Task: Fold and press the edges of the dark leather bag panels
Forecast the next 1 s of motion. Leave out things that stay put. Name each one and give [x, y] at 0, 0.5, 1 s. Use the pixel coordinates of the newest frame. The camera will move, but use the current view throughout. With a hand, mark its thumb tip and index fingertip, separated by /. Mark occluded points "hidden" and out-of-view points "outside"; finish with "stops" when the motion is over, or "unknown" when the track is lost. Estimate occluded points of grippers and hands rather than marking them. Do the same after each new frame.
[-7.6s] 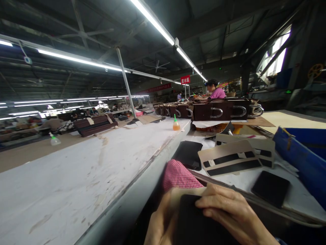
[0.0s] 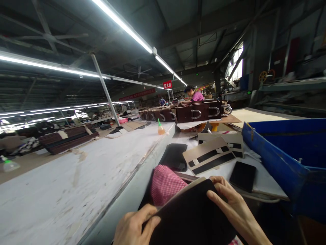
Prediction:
beige bag panel with black strips: [183, 191] [188, 199] [191, 200]
dark leather sheet: [193, 218] [200, 217] [203, 221]
right hand: [206, 189]/[211, 197] [213, 188]/[213, 192] [215, 193]/[218, 201]

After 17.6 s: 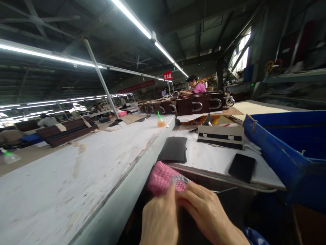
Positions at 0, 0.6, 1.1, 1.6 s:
beige bag panel with black strips: [176, 197] [185, 195] [184, 193] [186, 192]
dark leather sheet: [191, 230] [195, 226] stops
left hand: [167, 201]/[173, 185] [168, 201]/[179, 198] [166, 198]/[177, 199] [174, 197]/[184, 202]
right hand: [182, 194]/[177, 199] [196, 191]/[196, 193] [192, 188]/[194, 191] [193, 185]/[195, 191]

